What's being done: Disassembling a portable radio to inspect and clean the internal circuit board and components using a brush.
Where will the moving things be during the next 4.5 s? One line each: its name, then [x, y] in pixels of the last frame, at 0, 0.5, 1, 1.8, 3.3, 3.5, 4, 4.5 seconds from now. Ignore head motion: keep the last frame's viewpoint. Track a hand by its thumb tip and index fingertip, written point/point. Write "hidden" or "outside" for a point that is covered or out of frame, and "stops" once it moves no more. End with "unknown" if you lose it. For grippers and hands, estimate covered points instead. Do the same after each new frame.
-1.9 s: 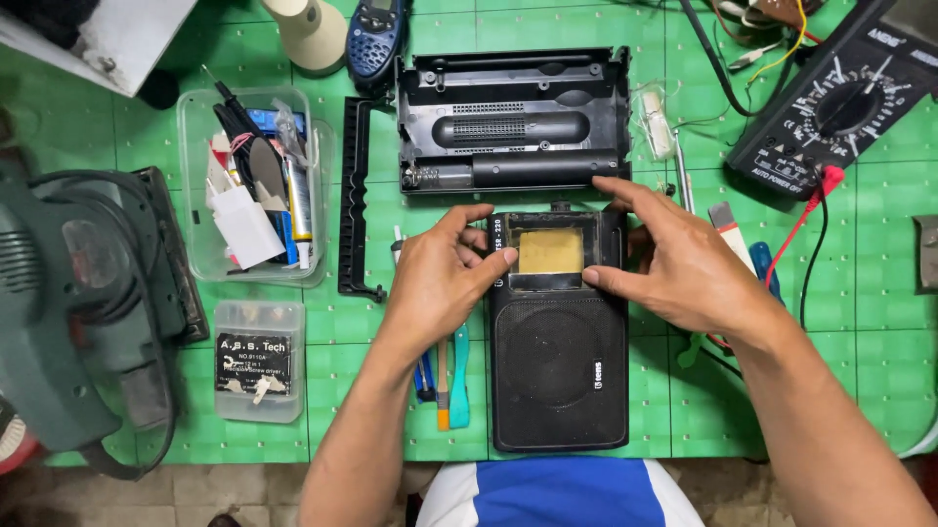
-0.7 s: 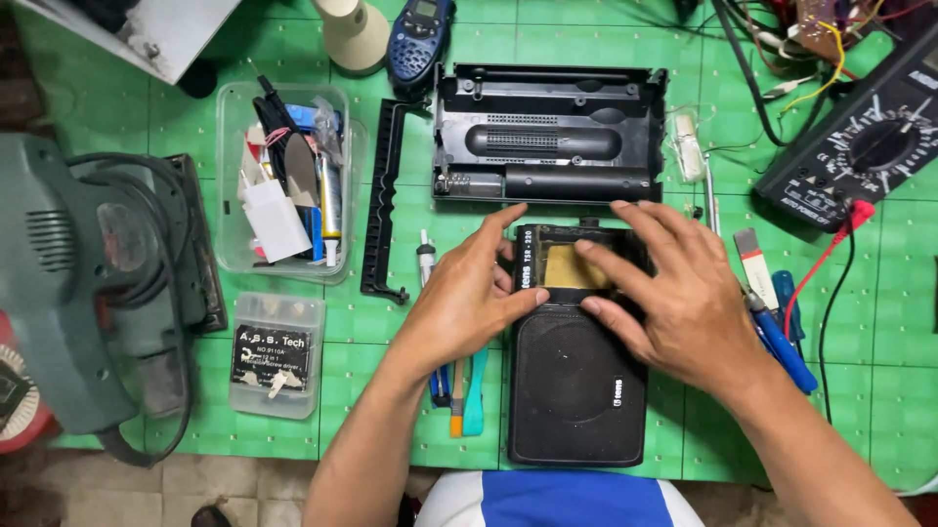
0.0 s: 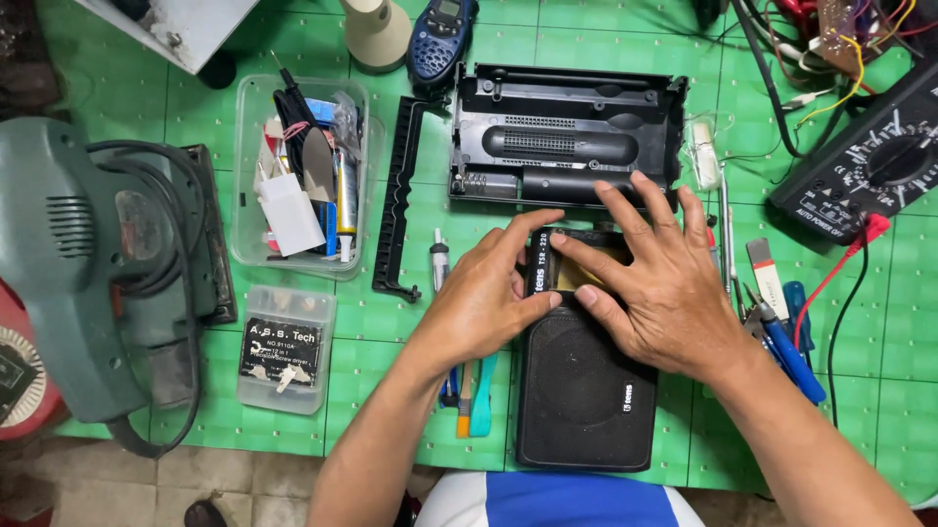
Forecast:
left hand: [554, 299]/[561, 214] [555, 301]/[564, 217] [556, 301]/[560, 219] [558, 280]/[549, 214] [551, 250]/[540, 211] [562, 229]/[530, 233] [566, 230]/[536, 237] [566, 231]/[536, 240]
right hand: [577, 289]/[559, 238] [580, 288]/[566, 234] [582, 283]/[566, 234] [691, 260]/[660, 233] [652, 243]/[629, 218] [668, 229]/[661, 220] [639, 235]/[640, 238] [639, 237]/[642, 240]

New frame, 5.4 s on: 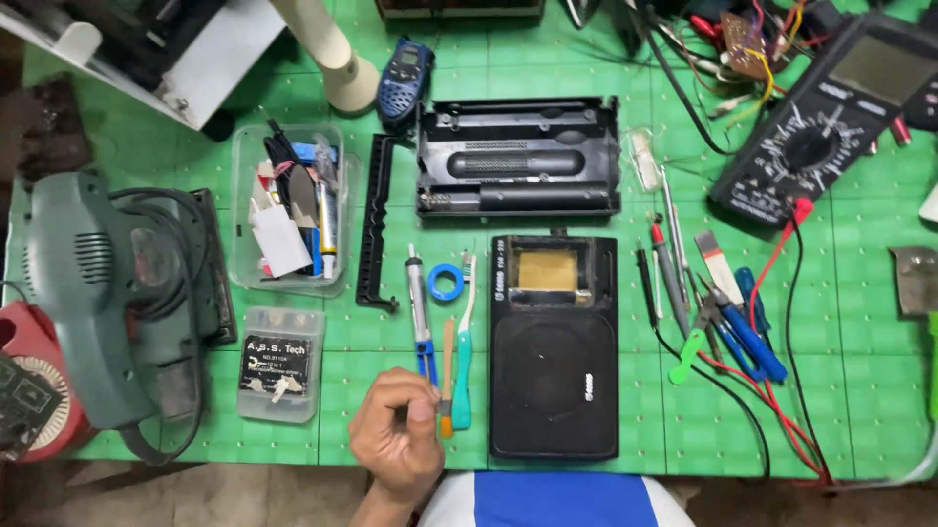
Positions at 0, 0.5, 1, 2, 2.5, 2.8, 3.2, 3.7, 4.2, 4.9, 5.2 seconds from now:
black portable radio body: [554, 347] [554, 347] [554, 347] [551, 348] [553, 348] [553, 347] [557, 350] [576, 346] [602, 328] [606, 398] [581, 404]
left hand: [423, 393]/[431, 401] [453, 405]/[460, 419] [468, 370]/[458, 335] [512, 358]/[465, 301] [522, 360]/[479, 305] [523, 359]/[488, 307] [521, 361]/[495, 310] [526, 370]/[501, 305] [527, 375]/[508, 313] [529, 386]/[518, 354] [535, 388]/[510, 363]

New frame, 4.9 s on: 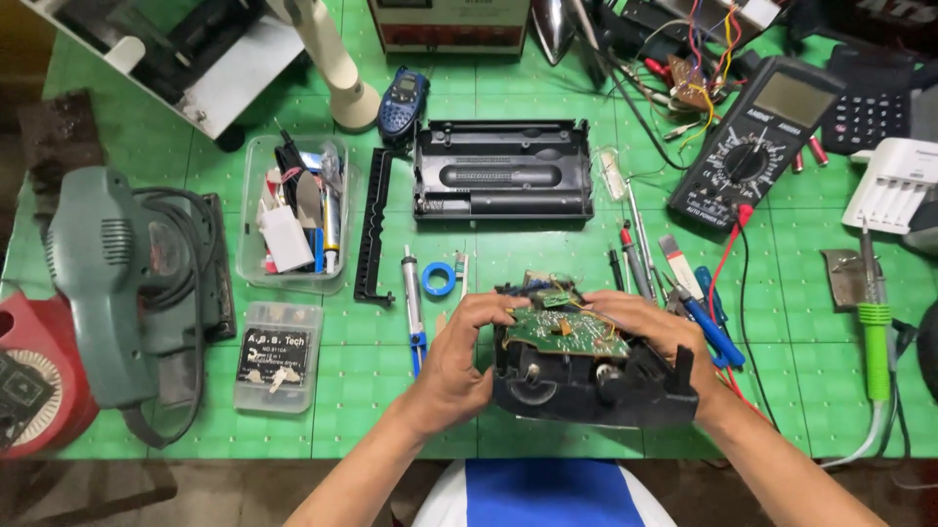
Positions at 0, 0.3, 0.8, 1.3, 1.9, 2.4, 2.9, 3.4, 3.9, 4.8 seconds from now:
black portable radio body: [589, 359] [568, 365] [571, 362] [577, 313] [584, 315] [587, 289] [586, 300] [587, 323] [570, 327] [567, 321]
left hand: [522, 352]/[512, 321] [526, 358]/[504, 332] [464, 342]/[490, 334] [487, 283]/[530, 294] [569, 379]/[538, 260] [578, 333]/[565, 270] [575, 344]/[562, 283] [562, 348]/[557, 308] [558, 368]/[558, 300] [554, 367]/[556, 299]
right hand: [598, 371]/[588, 317] [580, 363]/[578, 328] [579, 356]/[578, 328] [584, 325]/[591, 277] [587, 304]/[586, 271] [588, 295]/[590, 264] [596, 319]/[603, 258] [645, 376]/[685, 255] [595, 362]/[595, 334] [586, 360]/[609, 326]

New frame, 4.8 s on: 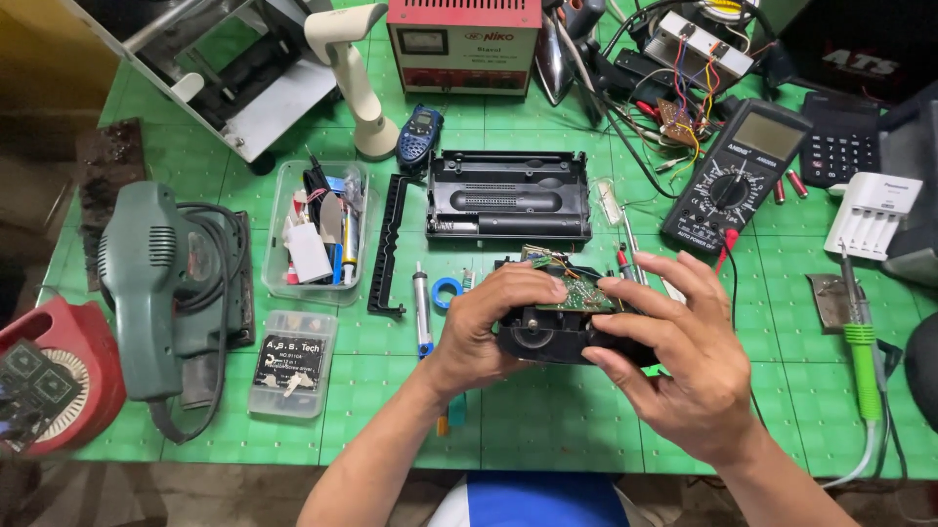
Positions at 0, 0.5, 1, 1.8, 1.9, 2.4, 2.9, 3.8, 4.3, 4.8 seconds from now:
teal and white toothbrush: [457, 410] [457, 410] [457, 410] [457, 410] [457, 410] [457, 410] [457, 410] [539, 392] [590, 380] [653, 412]
left hand: [557, 359]/[559, 299] [558, 354]/[557, 303] [555, 356]/[557, 302] [554, 353]/[557, 294] [554, 351]/[555, 292] [568, 344]/[562, 285] [577, 348]/[566, 292] [568, 354]/[560, 294] [570, 341]/[562, 282] [566, 339]/[557, 279]
right hand: [586, 353]/[606, 321] [588, 353]/[601, 319] [583, 355]/[616, 321] [704, 325]/[736, 283] [772, 304]/[791, 282] [753, 335]/[759, 341] [684, 323]/[685, 313] [490, 366]/[510, 368] [597, 396]/[593, 365] [693, 444]/[674, 404]

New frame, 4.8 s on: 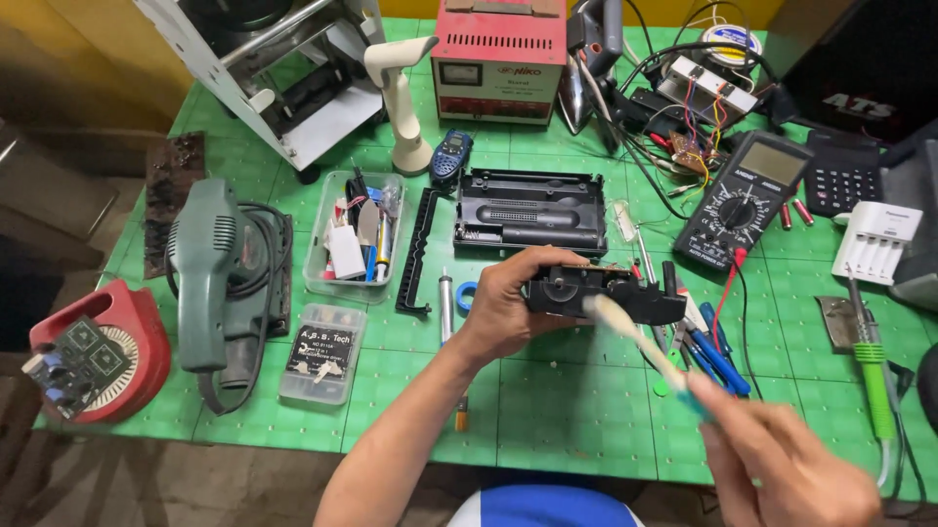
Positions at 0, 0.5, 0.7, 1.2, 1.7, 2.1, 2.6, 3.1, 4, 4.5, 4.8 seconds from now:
black portable radio body: [604, 294] [604, 294] [606, 293] [603, 295] [601, 306] [591, 352] [577, 368] [569, 359] [567, 351] stops
teal and white toothbrush: [668, 373] [637, 357] [647, 359] [639, 365] [750, 261] [699, 330] [643, 361] [638, 352] [727, 359] [781, 352] [740, 340]
left hand: [588, 321]/[581, 265] [584, 316]/[578, 263] [586, 317]/[579, 264] [580, 314]/[576, 264] [585, 328]/[578, 272] [578, 420]/[582, 389] [544, 428]/[569, 423] [536, 456]/[529, 395] [542, 445]/[519, 382] [531, 418]/[506, 382] [502, 381]/[498, 376]
right hand: [705, 421]/[688, 378] [670, 385]/[637, 351] [694, 385]/[655, 353] [709, 401]/[653, 362] [783, 309]/[758, 262] [682, 366]/[666, 385] [626, 404]/[640, 415] [619, 395]/[634, 410] [726, 408]/[726, 399] [788, 407]/[808, 381] [750, 381]/[768, 363]

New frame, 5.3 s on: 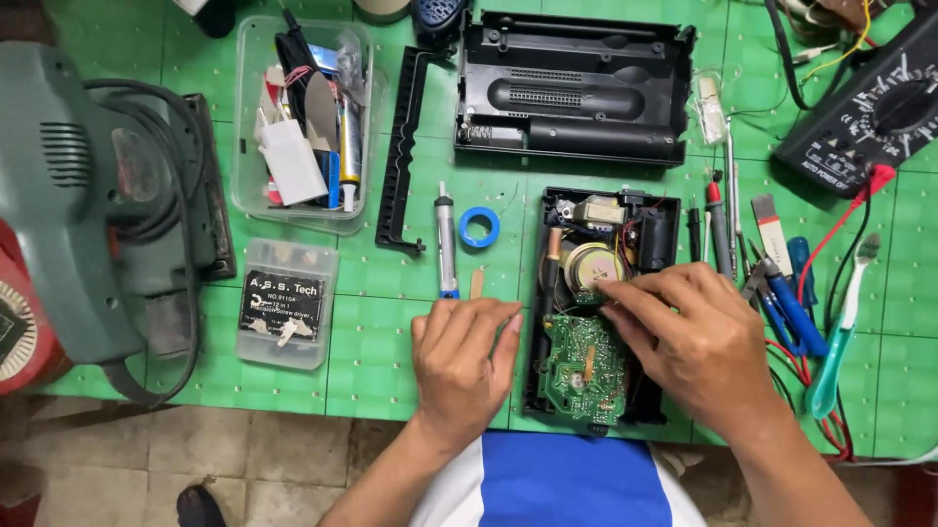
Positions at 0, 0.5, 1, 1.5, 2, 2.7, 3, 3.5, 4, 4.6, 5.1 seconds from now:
small green circuit board piece: [589, 294] [604, 284] [690, 256] [723, 226] [725, 210] [716, 209] [713, 209] [729, 227] [745, 310] [688, 425] [656, 451]
left hand: [516, 315]/[517, 310] [509, 284]/[512, 280] [529, 296]/[534, 292] [545, 298]/[549, 294] [549, 303]/[553, 298] [549, 301]/[552, 296] [549, 302]/[552, 297] [549, 309]/[552, 303] [581, 358]/[579, 342] [641, 490]/[646, 456] [611, 481]/[611, 462]
right hand: [606, 302]/[605, 281] [623, 289]/[625, 278] [694, 269]/[706, 255] [717, 239]/[729, 230] [714, 225]/[726, 213] [714, 222]/[720, 211] [712, 221]/[719, 210] [727, 233]/[738, 224] [736, 322]/[751, 310] [696, 412]/[702, 412] [661, 440]/[664, 441]

